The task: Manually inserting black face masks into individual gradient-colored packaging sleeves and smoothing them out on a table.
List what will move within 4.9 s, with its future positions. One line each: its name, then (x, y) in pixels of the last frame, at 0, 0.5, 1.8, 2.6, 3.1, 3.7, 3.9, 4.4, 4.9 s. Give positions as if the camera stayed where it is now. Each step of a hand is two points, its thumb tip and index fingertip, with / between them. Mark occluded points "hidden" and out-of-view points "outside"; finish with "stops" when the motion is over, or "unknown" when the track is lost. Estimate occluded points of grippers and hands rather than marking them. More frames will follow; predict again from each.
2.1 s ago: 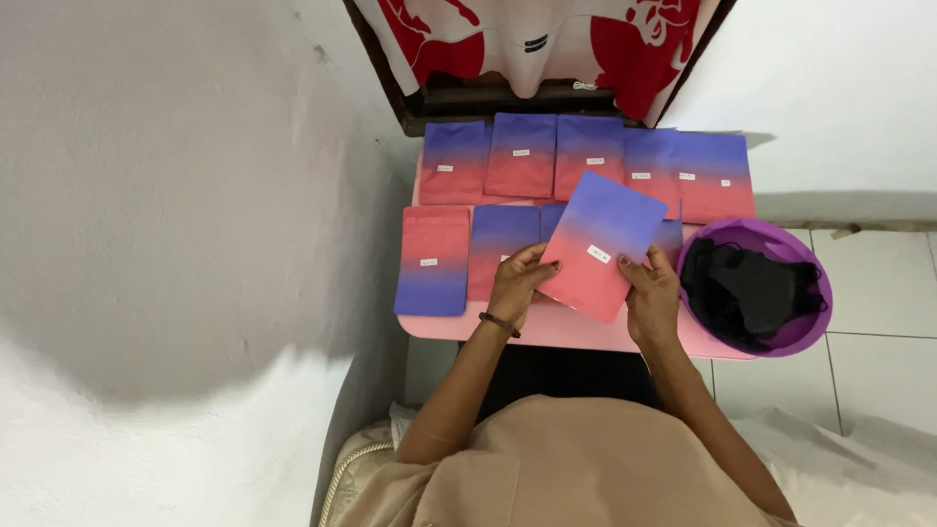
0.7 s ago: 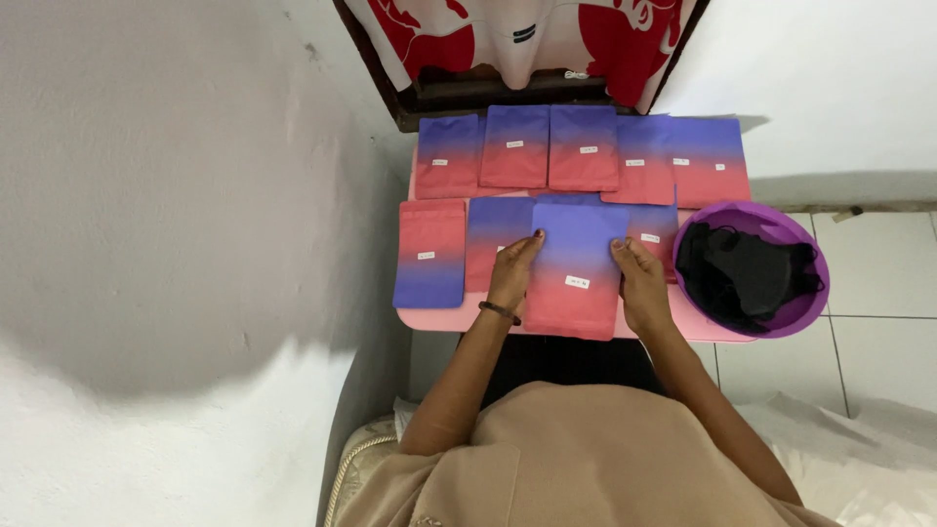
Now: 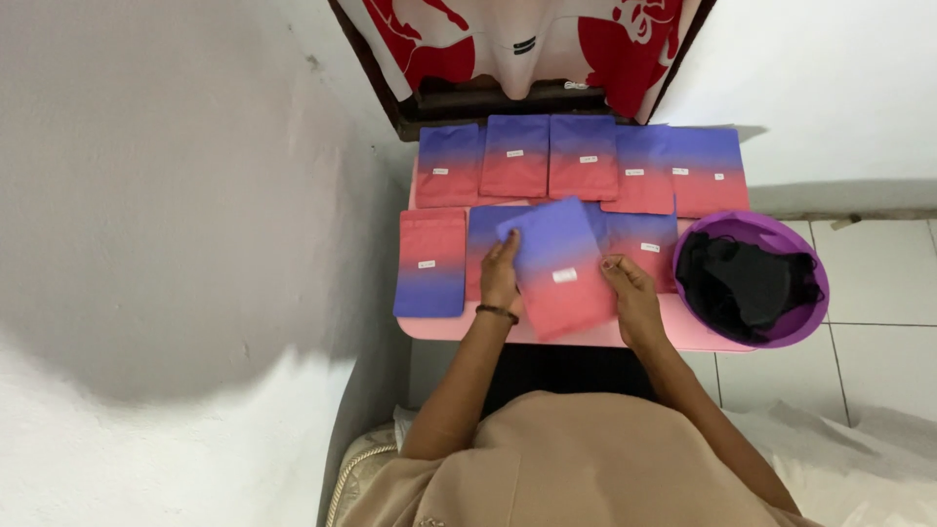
blue-pink gradient packaging sleeve: (558, 269) (543, 242) (537, 239) (537, 239) (535, 238) (535, 237) stops
right hand: (607, 261)/(605, 270) (599, 263)/(592, 264) (585, 275)/(583, 273) (586, 275)/(584, 271) (585, 276)/(582, 270) (586, 276)/(587, 262) (586, 277)/(585, 264) (594, 280)/(607, 256) (593, 281)/(590, 263)

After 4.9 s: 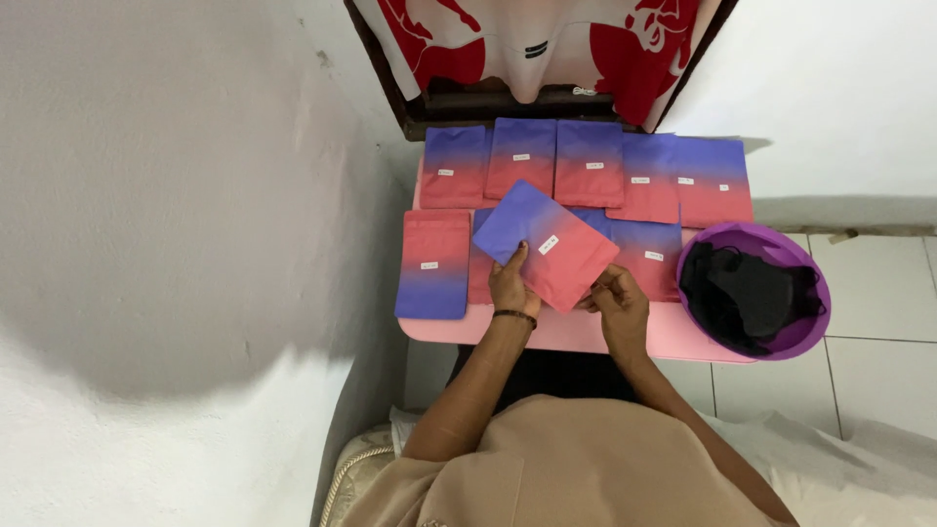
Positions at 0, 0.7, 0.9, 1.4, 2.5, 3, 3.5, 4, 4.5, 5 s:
blue-pink gradient packaging sleeve: (546, 244) (551, 252) (551, 256) (550, 255) (562, 249) (561, 259) stops
left hand: (525, 242)/(517, 239) (534, 246)/(525, 243) (543, 254)/(533, 249) (557, 250)/(547, 244) (535, 236)/(549, 242) (533, 234)/(540, 239) (537, 238)/(538, 243) (519, 231)/(535, 240) (522, 234)/(539, 243) (542, 238)/(541, 245)
right hand: (596, 287)/(594, 269) (572, 306)/(571, 286) (567, 311)/(567, 293) (563, 300)/(560, 284) (582, 289)/(577, 278) (588, 291)/(583, 283) (592, 288)/(587, 285) stops

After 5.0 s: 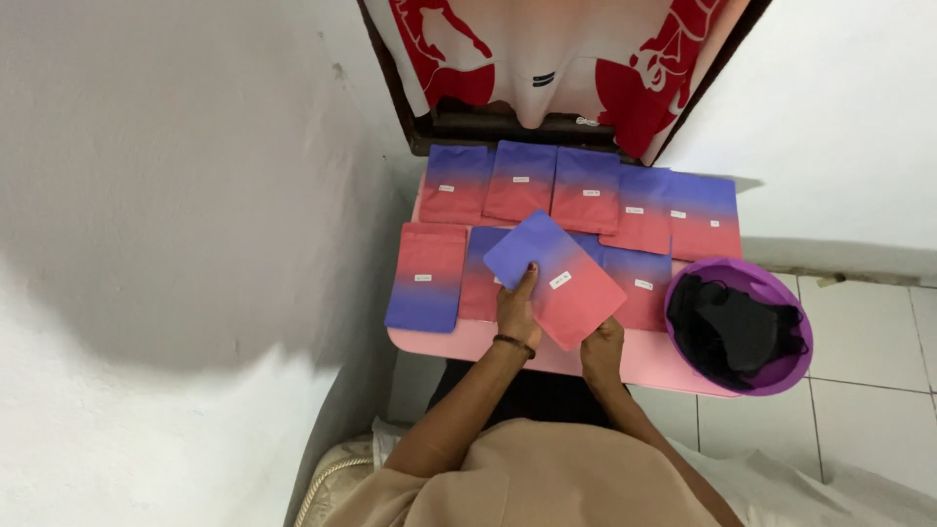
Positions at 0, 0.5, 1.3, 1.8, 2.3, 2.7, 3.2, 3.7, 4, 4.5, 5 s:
left hand: (539, 261)/(538, 267) (539, 264)/(537, 268) (532, 265)/(539, 273) (527, 262)/(537, 273) (529, 260)/(536, 272) (528, 264)/(535, 274) (530, 265)/(535, 274) (551, 275)/(545, 277) (547, 274)/(541, 276) (536, 265)/(542, 273) (528, 263)/(542, 275)

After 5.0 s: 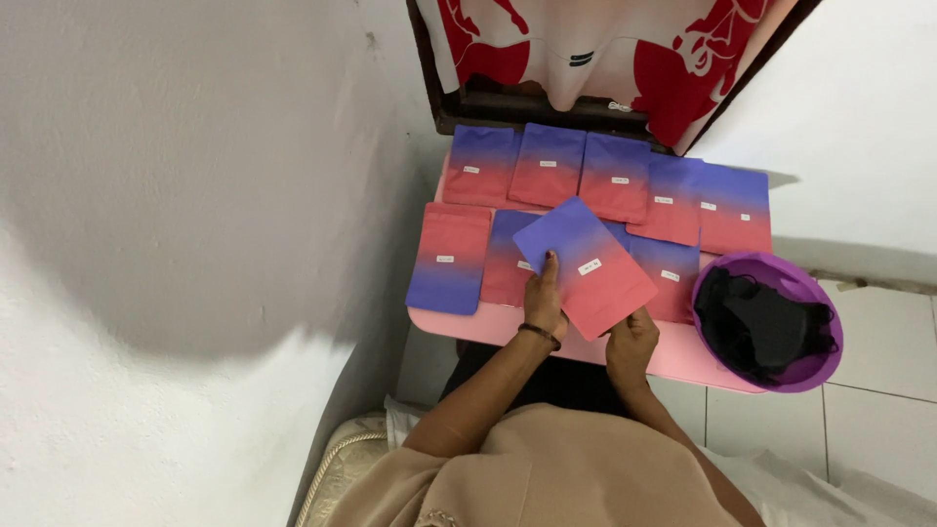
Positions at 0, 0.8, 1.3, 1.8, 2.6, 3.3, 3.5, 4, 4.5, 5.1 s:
blue-pink gradient packaging sleeve: (584, 266) (584, 266) (584, 264) (591, 262) (598, 270) (614, 251) (610, 253) (607, 256) (608, 254) (614, 252)
left hand: (558, 244)/(569, 257) (557, 243)/(569, 256) (559, 244)/(568, 257) (599, 274)/(590, 268) (598, 290)/(593, 272) (568, 278)/(566, 263) (572, 278)/(570, 257) (573, 278)/(567, 237) (576, 283)/(566, 238) (582, 283)/(571, 238)
right hand: (617, 304)/(606, 306) (619, 302)/(609, 297) (615, 305)/(608, 299) (617, 300)/(611, 297) (626, 297)/(651, 274) (607, 299)/(635, 268) (596, 304)/(624, 267) (602, 300)/(620, 268) (614, 294)/(621, 269) (617, 294)/(628, 267)

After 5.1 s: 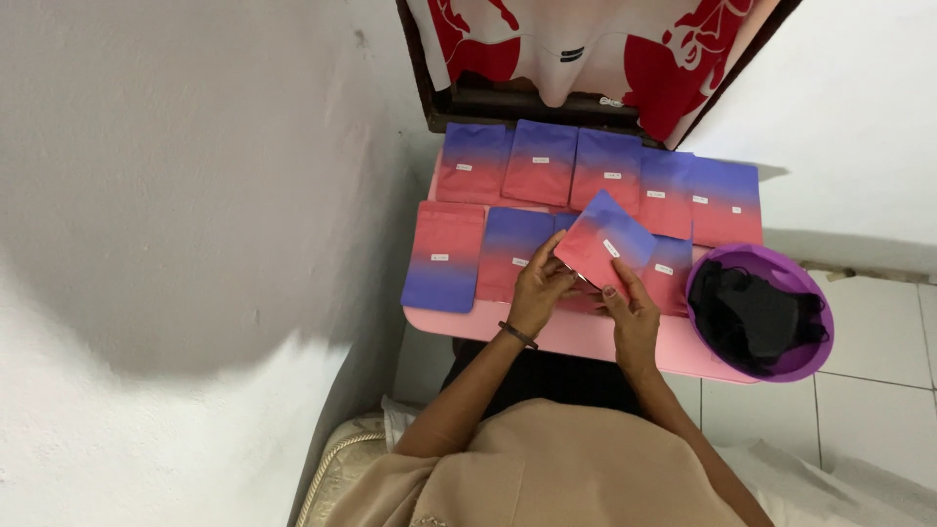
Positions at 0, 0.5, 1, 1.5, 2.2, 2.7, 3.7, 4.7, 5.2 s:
blue-pink gradient packaging sleeve: (605, 246) (608, 246) (608, 245) (609, 243) (612, 239) (613, 242) (610, 238) (600, 243) (520, 185)
left hand: (573, 277)/(562, 232) (581, 275)/(565, 230) (582, 279)/(566, 229) (587, 283)/(565, 229) (585, 277)/(563, 229) (572, 270)/(554, 239) (557, 268)/(551, 256) (563, 276)/(557, 252) (492, 225)/(471, 203)
right hand: (608, 287)/(619, 260) (605, 286)/(620, 258) (609, 286)/(622, 259) (609, 285)/(622, 258) (609, 287)/(618, 260) (589, 298)/(617, 262) (601, 296)/(616, 261) (592, 307)/(597, 273) (594, 300)/(599, 269)

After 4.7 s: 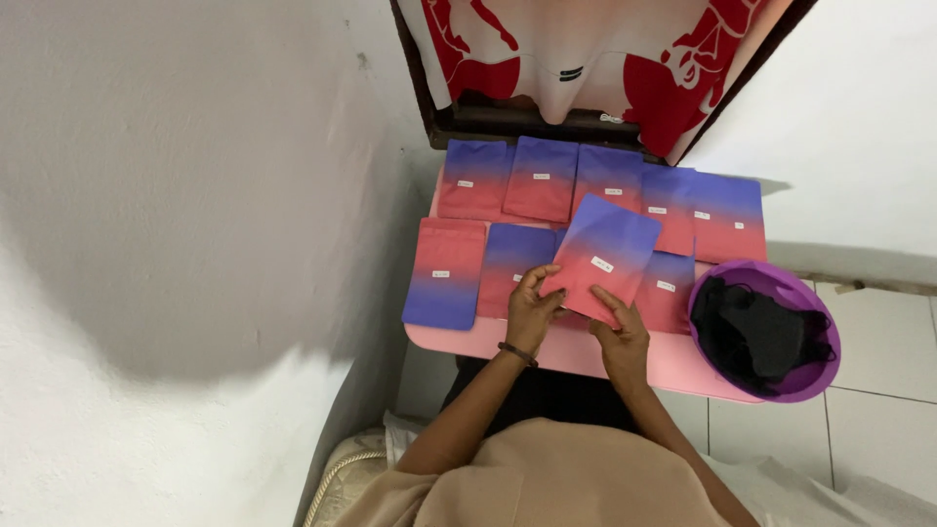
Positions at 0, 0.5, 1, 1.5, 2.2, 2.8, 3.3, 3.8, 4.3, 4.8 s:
blue-pink gradient packaging sleeve: (600, 261) (520, 203) (547, 215) (614, 284) (597, 305) (592, 294) (593, 282) (584, 307) (588, 271) (629, 256)
left hand: (564, 293)/(558, 269) (493, 242)/(472, 220) (508, 256)/(496, 228) (560, 302)/(560, 273) (586, 297)/(589, 277) (578, 288)/(581, 272) (573, 268)/(574, 271) (564, 262)/(569, 278) (542, 223)/(548, 225) (546, 235)/(550, 226)
right hand: (593, 324)/(597, 290) (594, 318)/(599, 287) (607, 304)/(612, 274) (622, 283)/(627, 277) (590, 295)/(599, 292) (575, 278)/(587, 280) (621, 255)/(614, 272) (631, 263)/(625, 284) (605, 283)/(611, 273) (641, 270)/(651, 273)

